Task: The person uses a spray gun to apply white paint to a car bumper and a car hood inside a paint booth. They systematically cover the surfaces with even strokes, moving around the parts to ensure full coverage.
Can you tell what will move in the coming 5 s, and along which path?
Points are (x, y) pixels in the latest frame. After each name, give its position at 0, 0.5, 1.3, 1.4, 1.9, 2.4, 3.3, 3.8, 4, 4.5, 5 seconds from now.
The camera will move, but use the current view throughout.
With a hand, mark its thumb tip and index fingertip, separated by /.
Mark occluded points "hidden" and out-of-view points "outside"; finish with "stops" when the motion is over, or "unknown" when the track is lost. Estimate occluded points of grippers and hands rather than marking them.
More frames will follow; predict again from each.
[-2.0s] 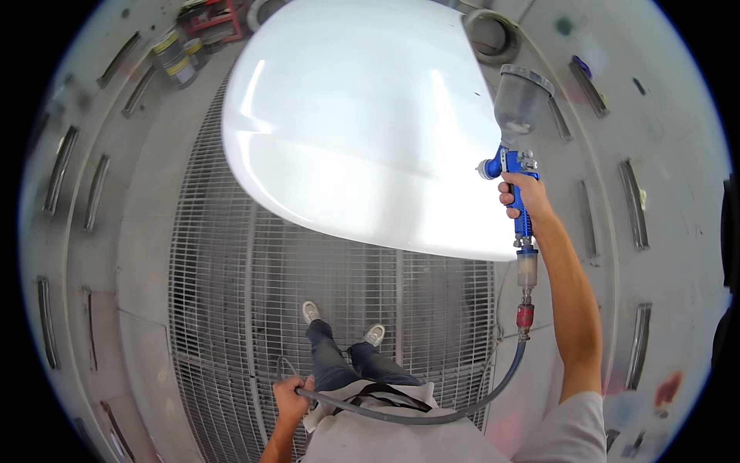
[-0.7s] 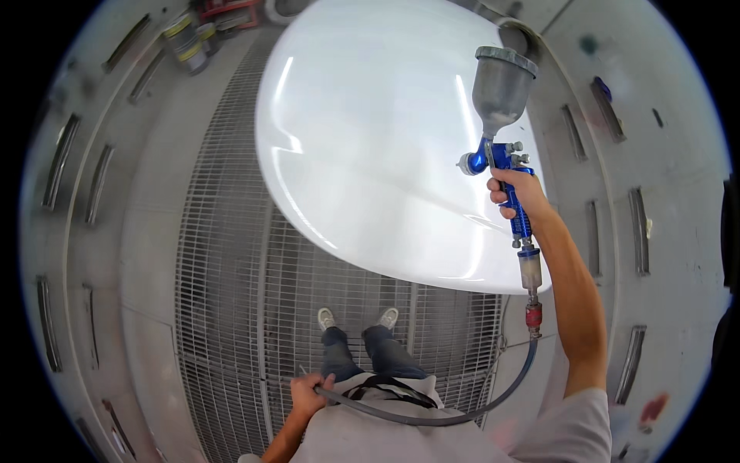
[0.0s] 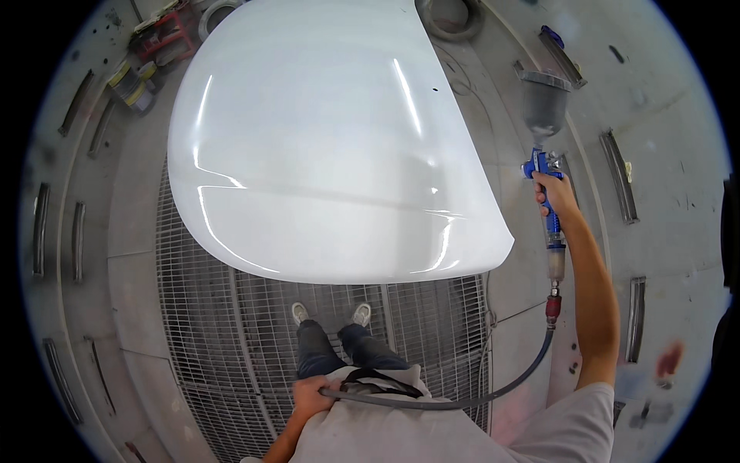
blue spray gun with gray cup: (543, 166) (423, 111) (210, 72) (241, 68) (429, 78) (511, 102) (220, 41) (290, 23) (366, 29) (458, 64) (396, 34)
gray air hose: (462, 404) (402, 415) (257, 372) (273, 368) (394, 374) (436, 359) (262, 346) (323, 333) (373, 326) (413, 298) (374, 304)
left hand: (339, 381)/(325, 390) (285, 372)/(280, 387) (225, 359)/(225, 373) (233, 354)/(232, 368) (295, 353)/(278, 360) (315, 353)/(296, 362) (232, 360)/(230, 379) (262, 361)/(255, 377) (283, 357)/(268, 369) (308, 341)/(289, 347) (274, 351)/(261, 367)
right hand: (534, 175)/(539, 186) (413, 126)/(418, 132) (207, 86)/(215, 92) (238, 81)/(246, 87) (425, 91)/(432, 97) (503, 111)/(509, 120) (215, 47)/(221, 53) (285, 27)/(294, 37) (360, 34)/(368, 42) (454, 65)/(461, 76) (388, 33)/(395, 44)

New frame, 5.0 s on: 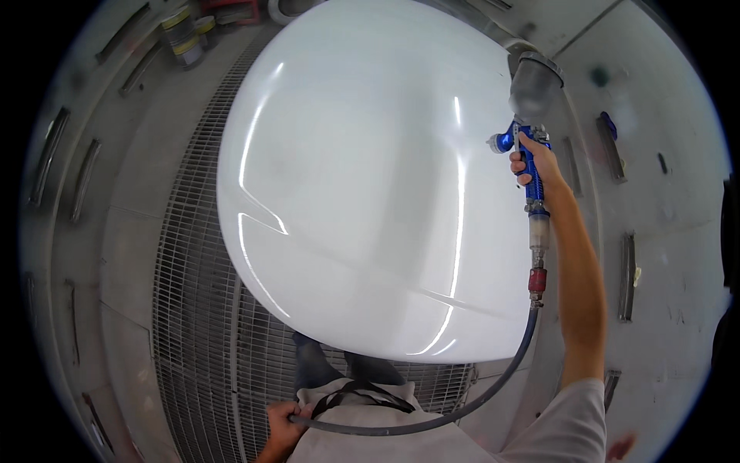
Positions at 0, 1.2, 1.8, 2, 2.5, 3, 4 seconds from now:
blue spray gun with gray cup: (526, 137) (484, 63) (552, 138) (563, 138) (476, 45) outside (536, 102)
gray air hose: (451, 418) (448, 415) (485, 366) (481, 360) (450, 364) (368, 319) (493, 327)
left hand: (311, 408)/(295, 420) (311, 424)/(298, 436) (354, 401)/(335, 406) (350, 403)/(331, 410) (309, 415)/(289, 429) (281, 423)/(271, 437) (348, 412)/(329, 415)
right hand: (520, 133)/(520, 145) (477, 58)/(480, 74) (550, 132)/(549, 148) (554, 132)/(555, 146) (470, 38)/(470, 56) outside (532, 96)/(532, 111)

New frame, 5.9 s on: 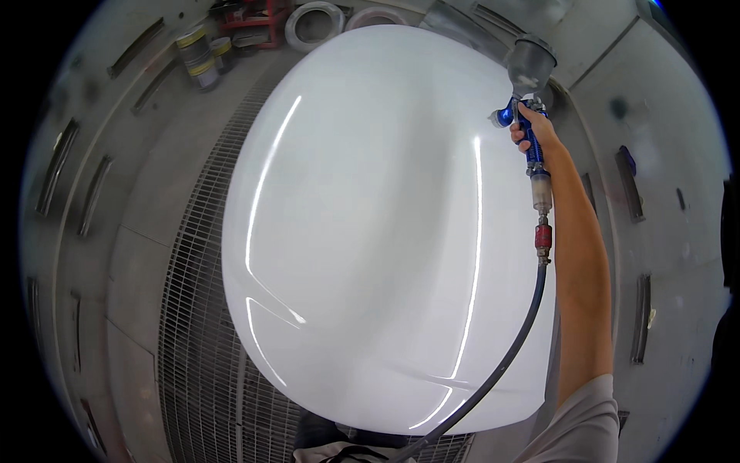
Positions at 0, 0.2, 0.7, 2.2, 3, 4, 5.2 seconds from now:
blue spray gun with gray cup: (526, 110) (527, 114) (532, 130) (203, 348) (127, 170) (194, 313) (237, 125)
gray air hose: (481, 394) (488, 358) (502, 312) (206, 438) (134, 277) (190, 134) (223, 76)
left hand: outside outside (373, 432)/(356, 432) (171, 429)/(172, 424) (109, 278)/(109, 281) (201, 81)/(200, 77) (243, 63)/(244, 56)
right hand: (518, 101)/(517, 116) (520, 107)/(519, 122) (529, 123)/(529, 136) (196, 377)/(200, 342) (115, 183)/(128, 177) (195, 295)/(202, 305) (233, 118)/(233, 124)

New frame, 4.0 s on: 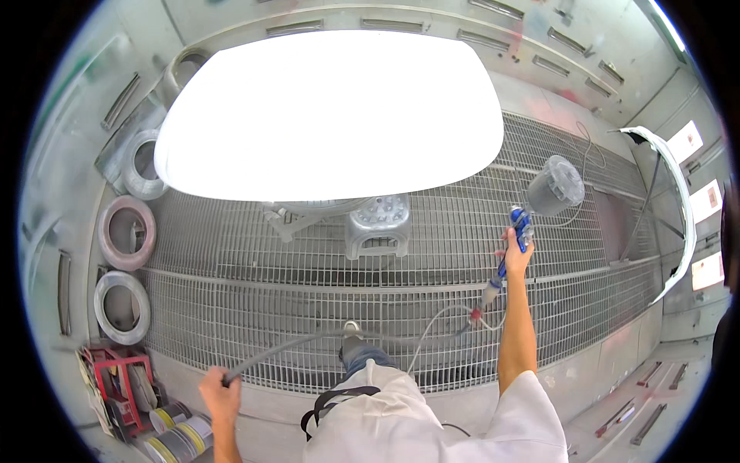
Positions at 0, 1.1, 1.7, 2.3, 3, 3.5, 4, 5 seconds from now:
blue spray gun with gray cup: (524, 221) (315, 253) (167, 206) (193, 196) (376, 202) (506, 181) (443, 146) (166, 133)
gray air hose: (341, 333) (214, 348) (140, 330) (162, 344) (262, 368) (340, 359) (268, 359) (132, 332)
left hand: (234, 376)/(227, 380) (179, 340)/(169, 341) (119, 342)/(123, 353) (138, 326)/(139, 340) (214, 336)/(201, 341) (252, 348)/(237, 348) (204, 321)/(194, 333) (141, 337)/(138, 349)
right hand: (510, 229)/(512, 226) (300, 271)/(307, 271) (158, 219)/(170, 200) (189, 210)/(191, 218) (367, 223)/(368, 232) (496, 195)/(495, 207) (435, 160)/(436, 171) (166, 143)/(169, 146)

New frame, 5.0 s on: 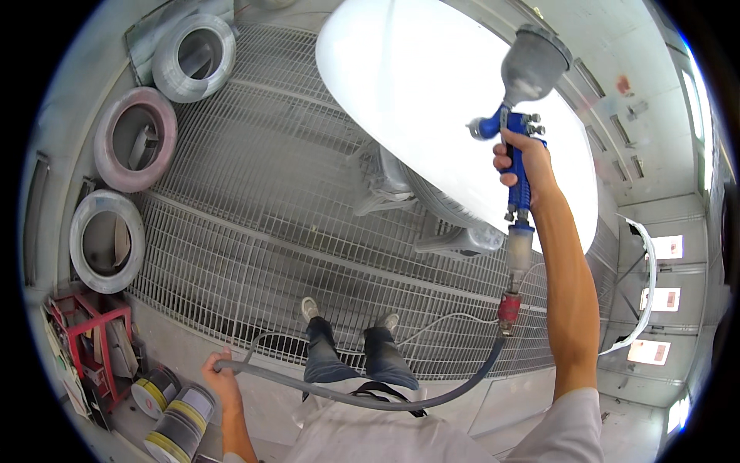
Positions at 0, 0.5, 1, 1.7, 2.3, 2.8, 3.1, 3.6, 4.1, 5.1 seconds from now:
blue spray gun with gray cup: (515, 123) (522, 104) (594, 185) (619, 206) (541, 93) (500, 37) (543, 82) (598, 150) (628, 183) (611, 99)
gray air hose: (382, 406) (412, 386) (506, 378) (514, 355) (469, 361) (452, 335) (485, 333) (512, 342) (423, 301) (272, 51)
left hand: (225, 349)/(223, 371) (245, 358)/(245, 379) (349, 358)/(342, 377) (375, 355)/(366, 371) (264, 334)/(261, 356) (258, 337)/(258, 360) (292, 334)/(288, 358) (355, 341)/(345, 360) (257, 286)/(244, 300) (187, 81)/(170, 86)
right hand: (504, 133)/(503, 139) (515, 114)/(517, 118) (588, 193)/(588, 196) (614, 202)/(612, 211) (536, 94)/(536, 103) (494, 40)/(495, 49) (537, 84)/(539, 91) (594, 150)/(593, 162) (627, 176)/(615, 177) (611, 90)/(600, 96)

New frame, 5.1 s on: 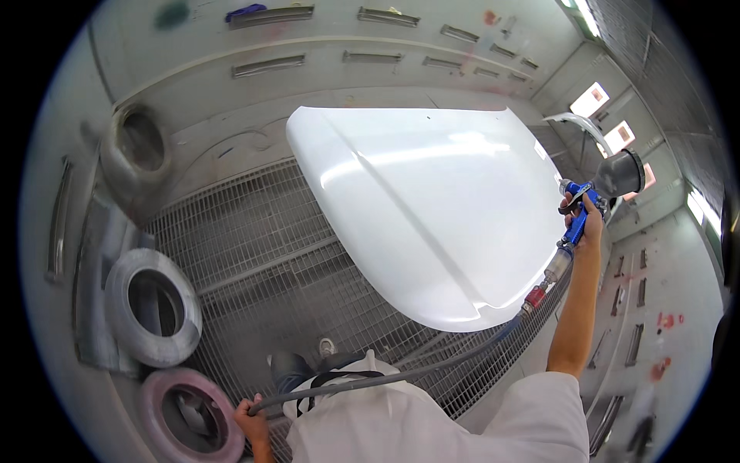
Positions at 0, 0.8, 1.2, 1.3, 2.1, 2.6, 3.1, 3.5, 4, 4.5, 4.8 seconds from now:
blue spray gun with gray cup: (585, 196) (592, 186) (577, 175) (563, 160) (520, 128) (550, 176) (563, 205) (559, 204) (512, 138) (472, 96) (495, 129)
gray air hose: (405, 375) (268, 186) (301, 176) (320, 168) (354, 131) (375, 149) (372, 160) (370, 157) (349, 113) (329, 97) (333, 111)
left hand: (257, 395)/(254, 413) (185, 159)/(172, 168) (178, 143)/(160, 152) (177, 152)/(166, 155) (181, 127)/(188, 148) (224, 104)/(229, 127) (245, 103)/(254, 124) (252, 101)/(257, 117) (214, 91)/(212, 105) (192, 80)/(194, 96) (212, 85)/(211, 102)
right hand: (585, 191)/(574, 189) (587, 185)/(578, 191) (565, 170)/(557, 172) (554, 156)/(547, 158) (513, 127)/(511, 131) (542, 172)/(541, 176) (555, 203)/(554, 208) (549, 205)/(548, 209) (505, 137)/(504, 141) (465, 98)/(464, 102) (488, 132)/(488, 136)

